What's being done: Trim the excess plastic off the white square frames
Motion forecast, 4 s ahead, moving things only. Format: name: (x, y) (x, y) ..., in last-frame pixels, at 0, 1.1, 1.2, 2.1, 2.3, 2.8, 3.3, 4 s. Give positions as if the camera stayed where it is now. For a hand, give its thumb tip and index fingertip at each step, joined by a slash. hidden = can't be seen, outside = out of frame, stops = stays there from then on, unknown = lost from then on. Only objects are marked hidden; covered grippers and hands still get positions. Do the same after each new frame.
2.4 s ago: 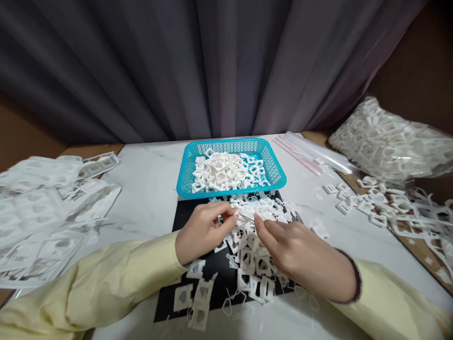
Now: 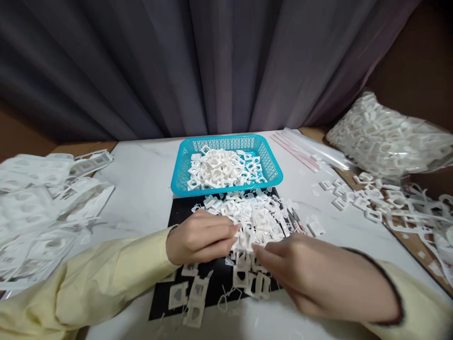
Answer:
metal trimming tool with dark handle: hidden (245, 227) (245, 227) (250, 227) (257, 214) (253, 221) (246, 228) (244, 220)
white square plastic frame: (239, 234) (232, 221) (232, 221) (228, 208) (227, 214) (232, 214) (230, 225) (225, 217)
left hand: (233, 237)/(235, 247) (227, 220)/(218, 234) (227, 220)/(217, 234) (225, 209)/(222, 218) (229, 213)/(226, 208) (239, 211)/(226, 207) (243, 211)/(233, 224) (234, 201)/(236, 214)
right hand: (286, 271)/(271, 278) (275, 253)/(260, 254) (274, 253)/(263, 257) (278, 249)/(267, 254) (278, 232)/(268, 233) (258, 228)/(254, 231) (257, 242)/(253, 249) (263, 234)/(247, 224)

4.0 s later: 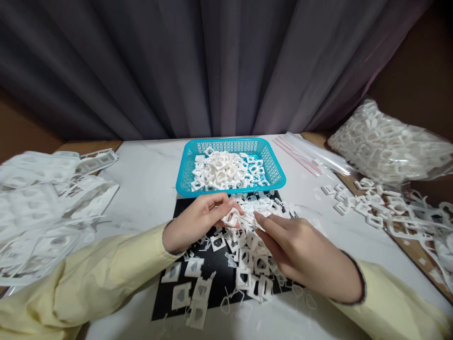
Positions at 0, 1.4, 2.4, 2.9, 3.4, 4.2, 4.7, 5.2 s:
metal trimming tool with dark handle: (249, 222) (262, 227) (246, 236) (271, 215) (284, 242) (299, 253) (272, 226) (266, 229)
white square plastic frame: (231, 218) (229, 223) (231, 233) (231, 227) hidden hidden hidden hidden
white square plastic frame: (171, 273) (171, 273) (171, 273) (171, 273) (171, 273) (202, 258) (259, 220) (253, 223)
left hand: (240, 203)/(241, 215) (240, 206)/(240, 223) (244, 213)/(246, 233) (242, 214)/(238, 236) (179, 263)/(181, 257) (204, 271)/(207, 246) (268, 235)/(260, 217) (260, 233)/(252, 218)
right hand: (268, 237)/(252, 225) (277, 240)/(264, 235) (271, 253)/(245, 239) (284, 223)/(280, 228) (332, 260)/(290, 241) (325, 262)/(296, 245) (286, 233)/(273, 229) (275, 234)/(267, 237)

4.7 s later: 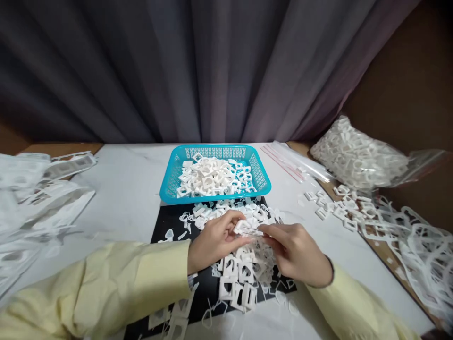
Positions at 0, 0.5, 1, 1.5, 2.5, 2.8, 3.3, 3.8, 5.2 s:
metal trimming tool with dark handle: (256, 233) (251, 236) (251, 233) (252, 234) (266, 239) (255, 235) (251, 233) (248, 228) (272, 242)
left hand: (253, 242)/(245, 224) (246, 241)/(238, 225) (248, 243)/(237, 227) (248, 242)/(236, 226) (248, 236)/(240, 221) (243, 234)/(244, 222) (243, 234)/(244, 224) (241, 229)/(238, 222) (243, 240)/(251, 224)
right hand: (269, 239)/(257, 236) (259, 241)/(252, 244) (259, 237)/(251, 237) (261, 240)/(253, 237) (271, 245)/(267, 250) (259, 244)/(263, 251) (254, 236)/(263, 251) (269, 248)/(251, 230) (294, 263)/(270, 237)

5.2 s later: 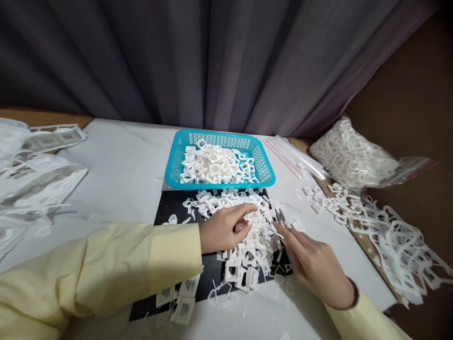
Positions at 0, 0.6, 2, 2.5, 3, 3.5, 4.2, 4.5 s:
metal trimming tool with dark handle: (275, 230) (260, 224) (297, 234) (285, 253) (271, 221) (259, 223) (256, 219) (256, 218)
white square plastic frame: hidden hidden (188, 259) (216, 238) (254, 217) (249, 216) stops
left hand: (249, 227)/(258, 212) (248, 223)/(258, 217) (180, 253)/(189, 237) (214, 249)/(228, 223) (260, 231)/(251, 213) (253, 227)/(246, 212) stops
right hand: (294, 248)/(274, 224) (281, 239)/(258, 222) (312, 248)/(294, 226) (286, 261)/(273, 250) (274, 227)/(273, 233) (262, 226)/(259, 231) (259, 224)/(258, 231) (258, 223)/(257, 231)

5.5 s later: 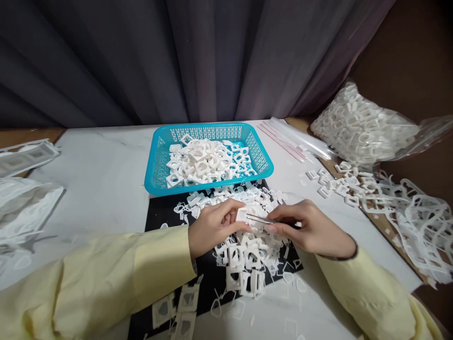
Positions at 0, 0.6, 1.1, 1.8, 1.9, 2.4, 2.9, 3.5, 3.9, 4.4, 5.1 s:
metal trimming tool with dark handle: (263, 220) (259, 225) (264, 214) (265, 207) (264, 209) (266, 201) (258, 215) (257, 214) (256, 210) (282, 184) (272, 214)
white square plastic frame: (244, 216) (244, 216) (241, 209) (242, 206) (243, 203) (233, 192) (233, 202) (234, 201) (238, 206) (240, 215) (244, 202)
left hand: (251, 228)/(244, 212) (252, 228)/(245, 212) (248, 221)/(240, 207) (248, 213)/(241, 204) (251, 211)/(244, 200) (233, 196)/(242, 187) (230, 214)/(243, 192) (235, 211)/(243, 192) (245, 210)/(244, 199) (245, 213)/(249, 207) (243, 217)/(250, 192)
right hand: (267, 228)/(269, 229) (261, 230)/(261, 234) (269, 219)/(269, 225) (271, 214)/(270, 219) (273, 215)/(271, 219) (275, 213)/(273, 217) (266, 231)/(269, 230) (265, 224)/(269, 232) (264, 216)/(261, 224) (294, 196)/(286, 198) (278, 225)/(274, 230)

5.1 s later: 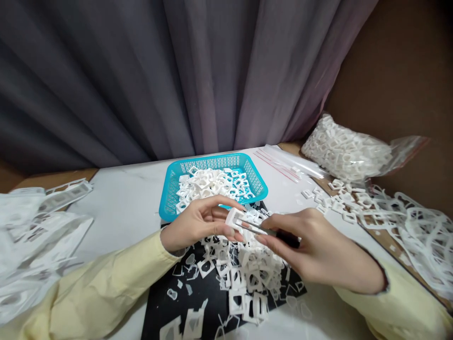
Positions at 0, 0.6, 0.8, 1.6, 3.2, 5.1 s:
metal trimming tool with dark handle: (259, 230) (253, 233) (253, 233) (251, 231) (250, 214) (270, 231)
white plastic strip of two frames: (193, 326) (193, 326) (193, 326) (193, 326) (193, 326) (221, 265)
left hand: (236, 233)/(241, 213) (237, 244)/(243, 220) (237, 241)/(242, 220) (243, 239)/(242, 218) (238, 218)/(228, 210) (238, 273)/(237, 249)
right hand: (263, 238)/(263, 244) (260, 243)/(264, 248) (259, 246)/(266, 249) (258, 240)/(267, 249) (274, 223)/(267, 235) (285, 240)/(282, 241)

